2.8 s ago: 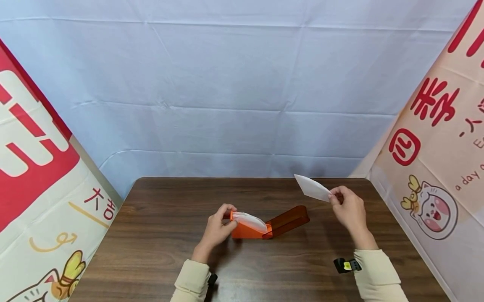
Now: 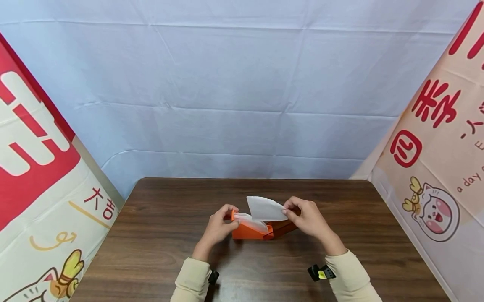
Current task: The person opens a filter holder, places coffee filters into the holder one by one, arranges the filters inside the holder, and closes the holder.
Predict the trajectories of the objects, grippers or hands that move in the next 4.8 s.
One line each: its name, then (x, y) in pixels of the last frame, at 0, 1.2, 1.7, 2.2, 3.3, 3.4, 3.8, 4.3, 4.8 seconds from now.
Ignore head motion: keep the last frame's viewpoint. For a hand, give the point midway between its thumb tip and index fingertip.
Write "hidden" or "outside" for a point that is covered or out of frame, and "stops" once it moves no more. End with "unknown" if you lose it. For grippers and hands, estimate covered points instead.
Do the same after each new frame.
white paper coffee filter: (265, 209) (257, 213) (253, 216) (251, 219) (249, 223) (249, 223) (248, 223) hidden hidden
right hand: (289, 211) (281, 212) (277, 217) (274, 221) (272, 225) (271, 226) (269, 229) (266, 230) (274, 231)

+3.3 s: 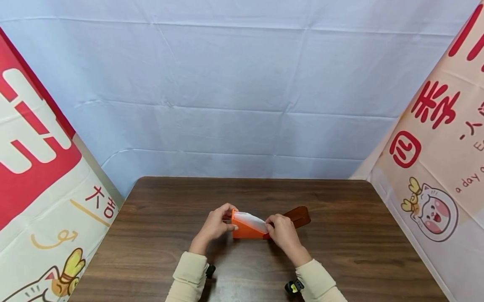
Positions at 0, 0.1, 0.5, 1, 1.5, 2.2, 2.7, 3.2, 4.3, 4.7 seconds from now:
right hand: (272, 225) (271, 226) (269, 228) (266, 229) (274, 230) (299, 219) (308, 214) (306, 214) (285, 212) (277, 213)

